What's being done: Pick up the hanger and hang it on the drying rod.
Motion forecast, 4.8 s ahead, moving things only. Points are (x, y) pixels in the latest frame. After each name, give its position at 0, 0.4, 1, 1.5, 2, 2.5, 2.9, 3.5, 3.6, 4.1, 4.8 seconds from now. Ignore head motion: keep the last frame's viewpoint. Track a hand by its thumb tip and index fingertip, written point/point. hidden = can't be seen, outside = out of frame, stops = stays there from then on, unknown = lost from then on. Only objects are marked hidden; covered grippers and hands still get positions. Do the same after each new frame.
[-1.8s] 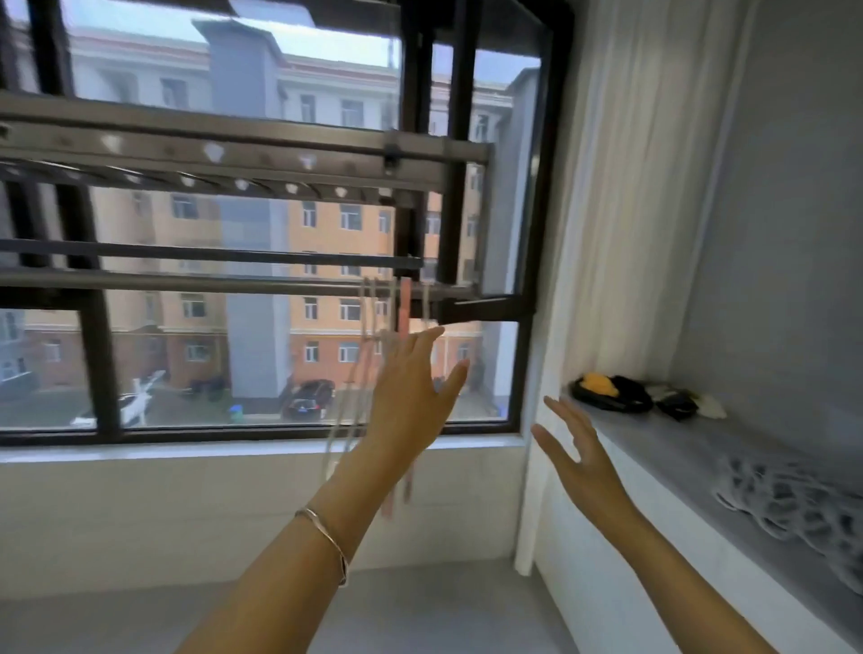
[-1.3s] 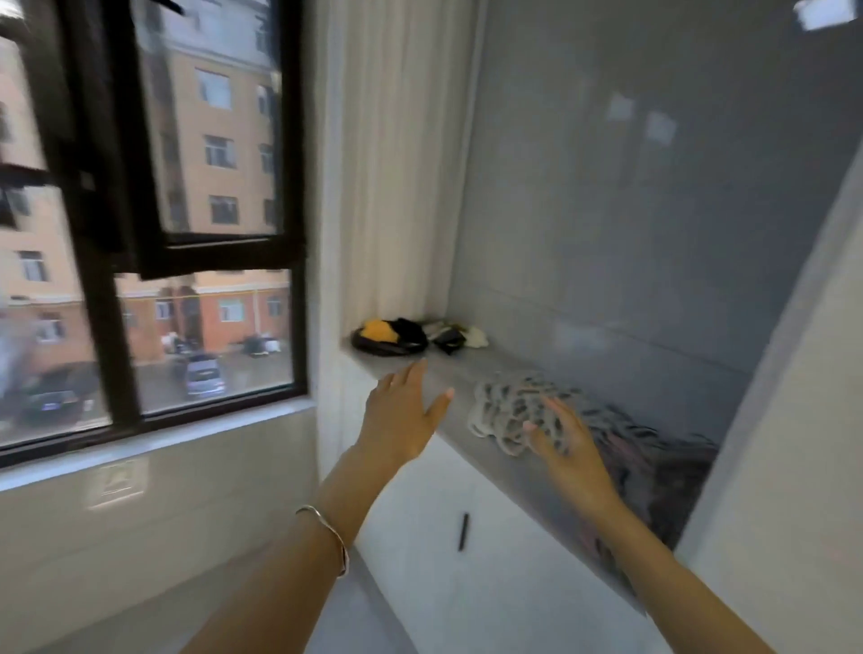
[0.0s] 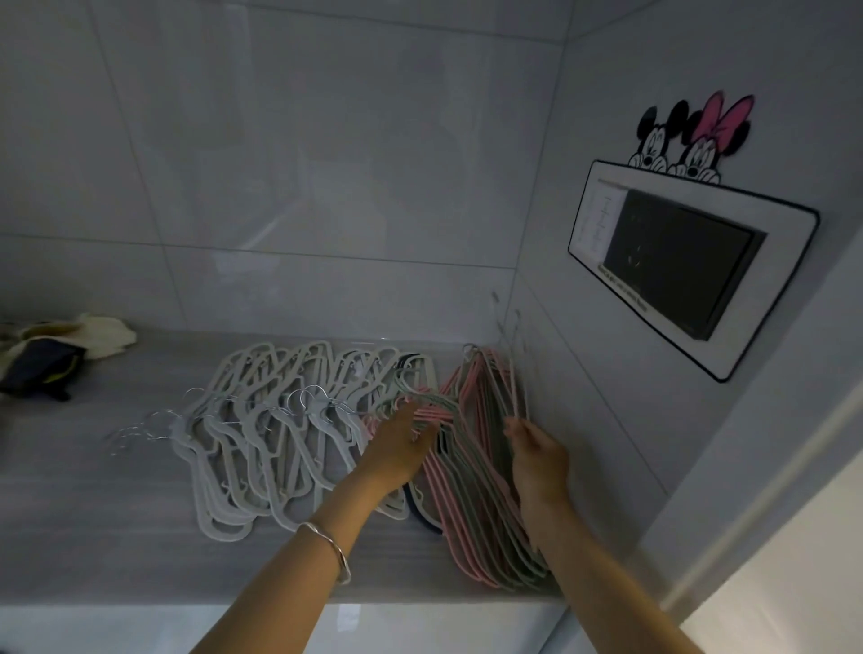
beige wire hanger: (516, 398) (429, 398) hidden hidden hidden hidden hidden hidden hidden hidden hidden
left hand: (436, 419)/(426, 392) (376, 406)/(369, 396) unknown
right hand: (512, 419)/(508, 417) (421, 409)/(407, 405) unknown

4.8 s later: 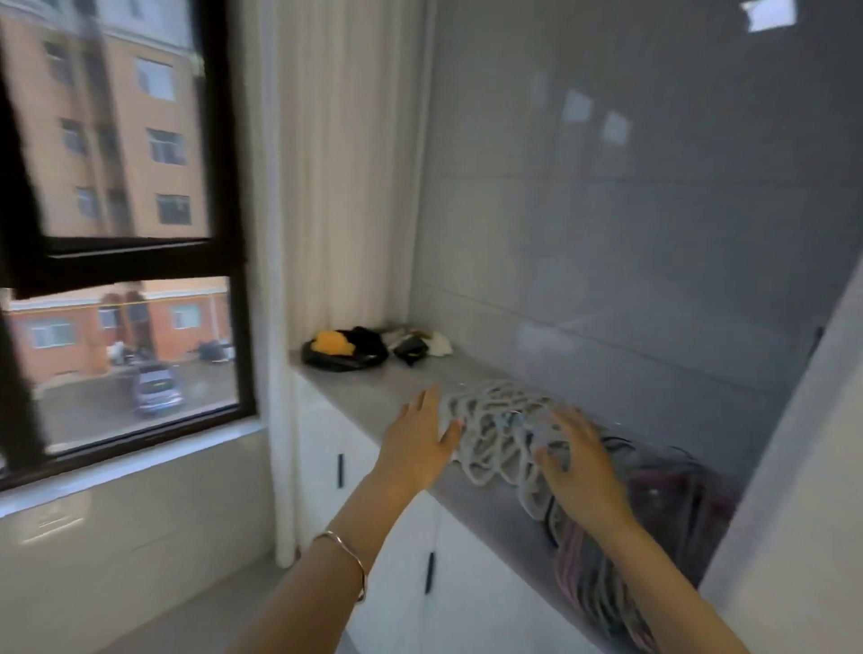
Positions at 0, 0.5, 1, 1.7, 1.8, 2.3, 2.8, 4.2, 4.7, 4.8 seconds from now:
beige wire hanger: hidden (622, 490) (624, 468) (422, 428) (372, 442) hidden hidden hidden hidden hidden
left hand: (461, 414)/(436, 375) (564, 454)/(562, 425) (559, 435)/(560, 414) (396, 437)/(404, 451) (342, 456)/(355, 469) unknown
right hand: (530, 448)/(542, 412) (601, 484)/(610, 489) (616, 461)/(617, 461) (396, 420)/(408, 425) (344, 436)/(356, 441) unknown

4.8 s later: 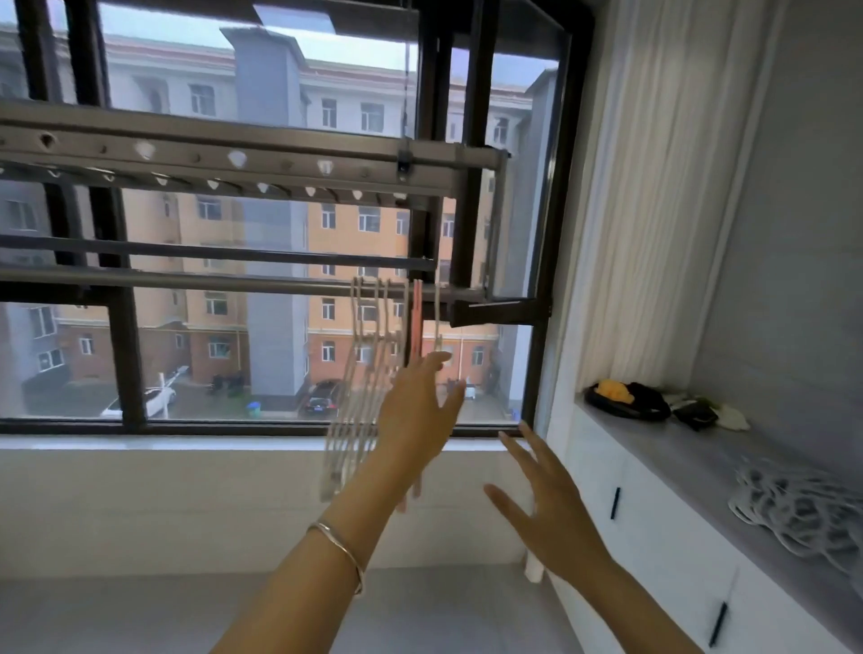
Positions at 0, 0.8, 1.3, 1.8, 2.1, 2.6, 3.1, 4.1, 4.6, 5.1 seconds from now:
green wire hanger: hidden hidden outside outside outside outside (725, 442) (181, 374) (169, 411) (284, 377)
left hand: (465, 375)/(451, 349) (791, 477)/(773, 452) outside outside outside outside (720, 404)/(735, 409) (154, 337)/(196, 338) (170, 379)/(196, 377) (297, 337)/(312, 336)
right hand: (484, 485)/(498, 426) outside outside outside outside outside (755, 451)/(749, 440) (280, 403)/(305, 355) (303, 434)/(323, 397) (314, 432)/(323, 398)

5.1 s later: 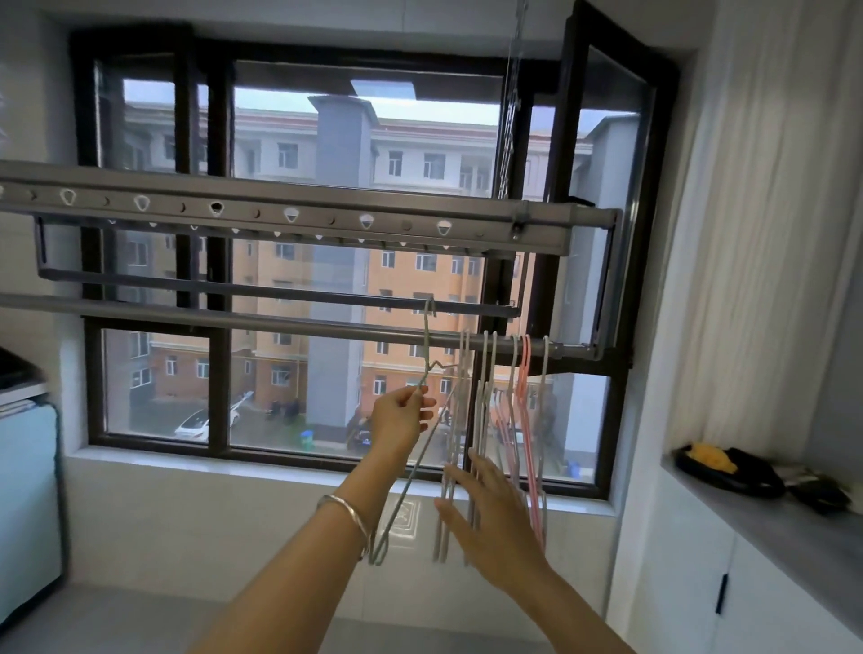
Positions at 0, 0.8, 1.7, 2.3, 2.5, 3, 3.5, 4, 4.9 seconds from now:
green wire hanger: (411, 432) (428, 453) stops
green wire hanger: hidden hidden hidden outside outside outside outside (839, 424) (350, 454)
left hand: (419, 390)/(430, 390) (482, 385)/(458, 366) outside outside outside outside outside (783, 409)/(767, 392) (330, 425)/(335, 433)
right hand: (439, 492)/(443, 455) (498, 478)/(500, 430) outside outside outside outside outside outside (378, 447)/(366, 428)

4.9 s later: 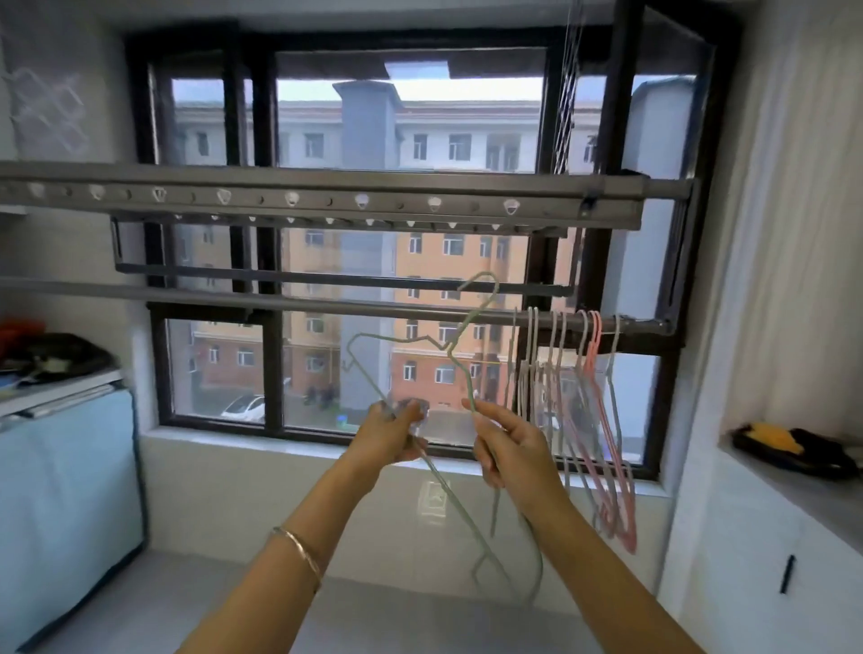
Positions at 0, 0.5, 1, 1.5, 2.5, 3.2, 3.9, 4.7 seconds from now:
green wire hanger: (445, 425) (485, 398) (485, 423) (499, 428) stops
left hand: (419, 399)/(423, 407) (457, 369)/(462, 394) (504, 397)/(480, 414) (531, 388)/(470, 378) outside outside outside (788, 336)/(774, 311)
right hand: (475, 418)/(461, 400) (494, 382)/(494, 365) (509, 404)/(509, 389) (603, 421)/(596, 407) outside outside outside outside

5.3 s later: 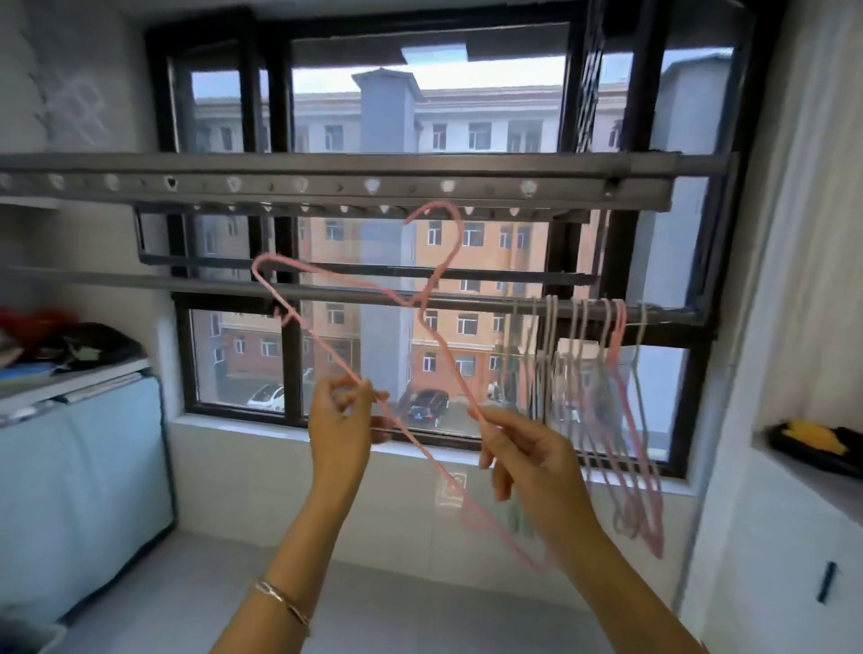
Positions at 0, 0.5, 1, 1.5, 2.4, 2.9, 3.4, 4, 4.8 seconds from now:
pink wire hanger: (405, 371) (479, 384) (492, 409) (532, 411) hidden hidden hidden hidden hidden
pink wire hanger: hidden hidden hidden hidden outside outside outside outside (800, 394)
left hand: (370, 386)/(366, 388) (488, 415)/(485, 401) (486, 426)/(480, 420) (712, 372)/(685, 329) outside outside outside outside (630, 396)/(609, 365)
right hand: (482, 433)/(465, 416) (510, 394)/(503, 369) (500, 412)/(505, 387) (722, 429)/(716, 407) outside outside outside outside (829, 458)/(787, 435)

